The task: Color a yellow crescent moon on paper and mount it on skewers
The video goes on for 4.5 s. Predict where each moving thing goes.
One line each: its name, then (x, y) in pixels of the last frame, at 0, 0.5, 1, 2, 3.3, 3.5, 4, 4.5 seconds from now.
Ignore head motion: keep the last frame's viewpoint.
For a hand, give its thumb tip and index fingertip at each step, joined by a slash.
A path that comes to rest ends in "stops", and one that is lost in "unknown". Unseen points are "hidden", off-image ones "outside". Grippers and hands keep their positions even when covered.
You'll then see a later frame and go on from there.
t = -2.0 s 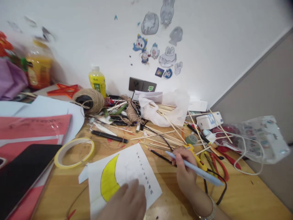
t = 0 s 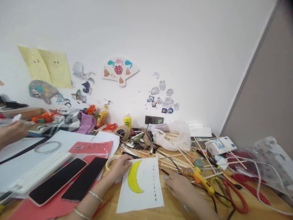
white paper with yellow crescent moon: (141, 184) (141, 175) (141, 178) (143, 175) (143, 175) (143, 176) (145, 180) (147, 182)
left hand: (134, 161)/(133, 158) (130, 156)/(131, 155) (131, 156)/(131, 155) (133, 155)/(137, 154) (134, 158)/(137, 157) (134, 159)/(137, 157) (136, 164)/(140, 161) (139, 168)/(142, 169)
right hand: (171, 184)/(168, 188) (171, 185)/(166, 186) (175, 171)/(171, 175) (158, 178)/(157, 180) (159, 176)/(159, 179) (158, 178)/(159, 182) (162, 172)/(158, 169) (164, 170)/(160, 173)

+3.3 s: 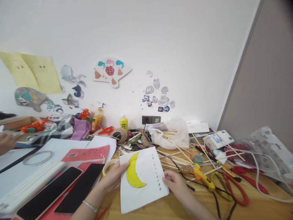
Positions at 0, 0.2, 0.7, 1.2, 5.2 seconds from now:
white paper with yellow crescent moon: (142, 178) (142, 179) (144, 183) (146, 185) hidden
wooden skewer frame: (218, 149) (218, 149) (218, 149) (218, 149) (275, 129)
left hand: (131, 162)/(135, 159) (131, 162)/(134, 160) (134, 167)/(138, 164) (137, 171)/(140, 172) unknown
right hand: (159, 177)/(159, 181) (158, 179)/(159, 184) (161, 173)/(157, 170) (163, 171)/(159, 174) (237, 123)/(234, 122)

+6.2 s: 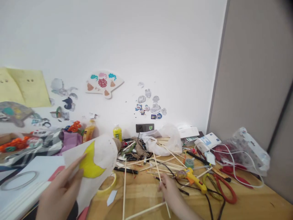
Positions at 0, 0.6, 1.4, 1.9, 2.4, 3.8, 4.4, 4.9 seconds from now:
white paper with yellow crescent moon: (92, 168) (136, 192) (134, 188) (135, 185) (136, 187) (140, 189) stops
wooden skewer frame: (144, 188) (144, 191) (136, 189) (136, 187) (137, 187) (140, 189) (141, 193) (141, 193)
left hand: (85, 170)/(81, 156) (130, 176)/(129, 171) (123, 174)/(122, 168) (119, 171)/(119, 166) (119, 171)/(119, 166) (121, 172)/(123, 169) stops
right hand: (160, 186)/(156, 179) (159, 174)/(154, 183) (152, 199)/(150, 177) (153, 183)/(149, 177) (152, 193)/(148, 180) (156, 176)/(154, 172) (158, 174)/(157, 173) (160, 172)/(159, 172)

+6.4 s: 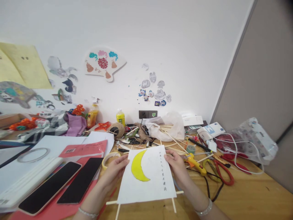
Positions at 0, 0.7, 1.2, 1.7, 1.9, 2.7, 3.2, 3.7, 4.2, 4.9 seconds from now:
white paper with yellow crescent moon: (147, 174) (148, 171) (148, 170) (145, 174) (145, 175) (144, 174) (152, 170) stops
left hand: (130, 158)/(132, 155) (131, 158)/(133, 151) (136, 165)/(135, 150) (136, 163)/(138, 158) (135, 162)/(137, 158) (134, 163)/(136, 157) (137, 161)/(137, 168) (136, 162)/(138, 156) (132, 159)/(133, 156) (132, 160)/(133, 156)
right hand: (164, 155)/(165, 152) (164, 154)/(165, 152) (164, 154)/(165, 154) (161, 157)/(162, 156) (160, 158)/(161, 157) (160, 158)/(161, 158) (166, 152)/(167, 152) (166, 152)/(168, 152) stops

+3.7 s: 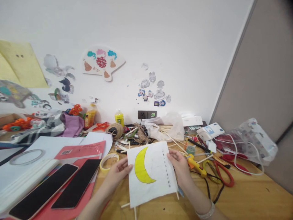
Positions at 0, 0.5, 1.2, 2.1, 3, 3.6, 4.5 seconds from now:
white paper with yellow crescent moon: (151, 172) (150, 171) (149, 172) (153, 167) (153, 162) (140, 150) (123, 143)
light blue pen: (180, 191) (180, 191) (180, 191) (180, 191) (180, 191) (180, 191) (166, 171)
wooden skewer frame: (151, 174) (150, 173) (149, 173) (153, 169) (152, 163) (141, 151) (124, 145)
left hand: (135, 164)/(137, 158) (131, 161)/(132, 157) (131, 162)/(132, 158) (141, 179)/(144, 171) (141, 176)/(142, 174) (133, 163)/(130, 171) (122, 156)/(123, 158)
right hand: (166, 154)/(167, 153) (166, 154)/(166, 152) (165, 155)/(166, 152) (169, 152)/(169, 149) (170, 150)/(169, 149) (174, 149)/(172, 149) (169, 172)/(163, 169)

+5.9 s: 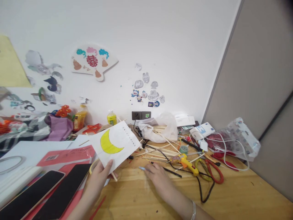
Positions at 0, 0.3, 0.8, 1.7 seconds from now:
white paper with yellow crescent moon: (115, 145) (113, 145) (112, 145) (97, 143)
light blue pen: (149, 171) (152, 168) (152, 168) (153, 162)
wooden skewer frame: (115, 147) (114, 147) (113, 148) (95, 147)
left hand: (114, 159)/(115, 161) (114, 159)/(115, 160) (113, 158)/(114, 161) (103, 156)/(103, 154)
right hand: (148, 174)/(143, 170) (153, 169)/(149, 166) (154, 167)/(151, 166) (155, 160)/(153, 161)

